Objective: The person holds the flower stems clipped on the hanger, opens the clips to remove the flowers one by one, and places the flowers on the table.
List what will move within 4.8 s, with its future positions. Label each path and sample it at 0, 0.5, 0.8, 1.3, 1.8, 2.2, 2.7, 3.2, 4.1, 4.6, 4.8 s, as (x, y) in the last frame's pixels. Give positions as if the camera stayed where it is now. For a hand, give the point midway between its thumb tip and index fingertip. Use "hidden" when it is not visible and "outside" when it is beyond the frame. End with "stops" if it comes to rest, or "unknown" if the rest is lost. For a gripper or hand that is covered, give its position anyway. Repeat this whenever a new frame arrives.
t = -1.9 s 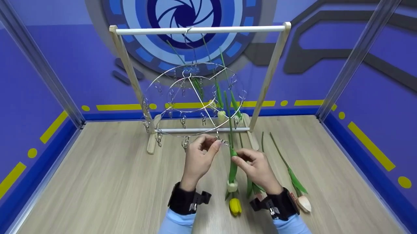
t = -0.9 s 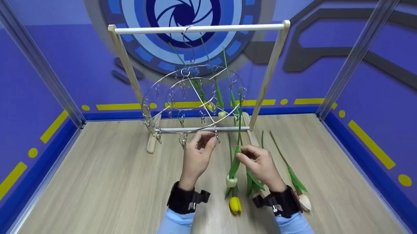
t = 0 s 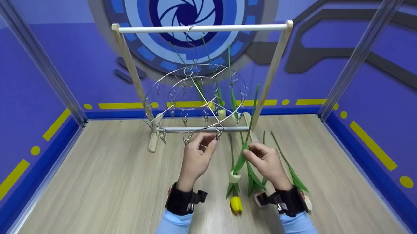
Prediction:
white tulip: (243, 154) (245, 153) (246, 153) (247, 152) (248, 153) (246, 156) (244, 159) (241, 164) (234, 171) (228, 174) (226, 174)
left hand: (219, 141) (214, 149) (210, 152) (206, 154) (205, 154) stops
right hand: (246, 154) (248, 152) (249, 152) (251, 151) (252, 150) (250, 152) (248, 156) (245, 159) (239, 166) (233, 170) (231, 171)

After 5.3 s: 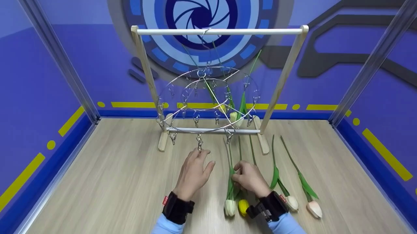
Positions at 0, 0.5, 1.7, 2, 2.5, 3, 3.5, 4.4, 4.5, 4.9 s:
left hand: (214, 158) (214, 159) (213, 158) (213, 158) (213, 158) (214, 159) (218, 160) (240, 158) (243, 155) (250, 143)
right hand: (236, 175) (233, 179) (232, 180) (231, 181) (232, 180) (240, 176) (245, 175) (260, 152) (262, 148) (267, 130)

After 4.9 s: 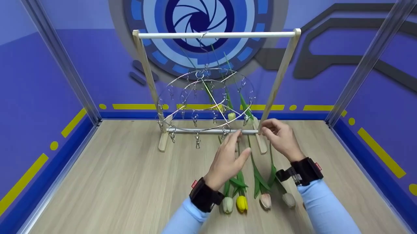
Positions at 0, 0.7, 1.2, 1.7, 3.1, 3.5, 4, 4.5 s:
white tulip: (244, 103) (244, 103) (244, 103) (248, 119) (239, 125) (235, 129) (235, 135) (237, 141)
left hand: (247, 141) (247, 125) (244, 126) (236, 127) (198, 128) (191, 130) (191, 134) (212, 145)
right hand: (264, 129) (259, 105) (253, 107) (251, 114) (248, 123) (243, 125) (242, 133) (242, 135)

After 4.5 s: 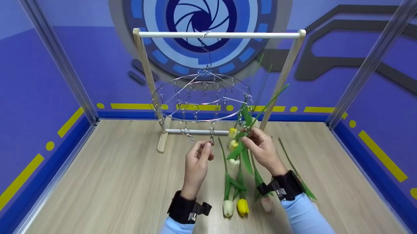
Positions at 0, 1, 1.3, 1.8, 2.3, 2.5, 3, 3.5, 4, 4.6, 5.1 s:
white tulip: (242, 144) (235, 149) (233, 149) (229, 154) (228, 155) (227, 153) (227, 155) (229, 152) (231, 151) stops
left hand: (214, 147) (221, 139) (221, 137) (219, 136) (219, 138) (219, 138) (220, 138) (220, 140) (219, 141) stops
right hand: (244, 137) (233, 146) (233, 150) (228, 152) (229, 156) (229, 157) (227, 161) (230, 158) (233, 156) (236, 157) (237, 156)

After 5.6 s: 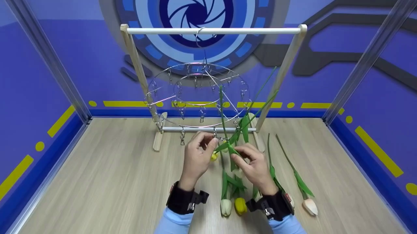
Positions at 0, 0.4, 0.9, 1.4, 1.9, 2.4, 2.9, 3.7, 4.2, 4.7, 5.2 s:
white tulip: (231, 150) (231, 150) (230, 150) (231, 150) (231, 150) (232, 150) (232, 150) (232, 151) (233, 151) (236, 149) (240, 148)
left hand: (219, 142) (219, 141) (219, 141) (219, 142) (218, 142) (218, 142) (218, 141) (216, 138) (214, 136) (213, 137) (210, 140)

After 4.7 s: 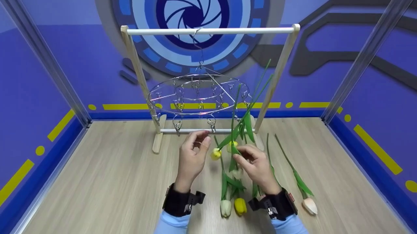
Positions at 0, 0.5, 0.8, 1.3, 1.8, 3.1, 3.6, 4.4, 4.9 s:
white tulip: (234, 150) (239, 149) (241, 148) (246, 146) (251, 148) (243, 163) (230, 172) (216, 179) (210, 177)
left hand: (211, 138) (208, 141) (205, 145) (200, 152) (197, 153) (194, 153) stops
right hand: (236, 156) (240, 154) (242, 153) (247, 152) (252, 152) (246, 169) (233, 178) (220, 185) (216, 183)

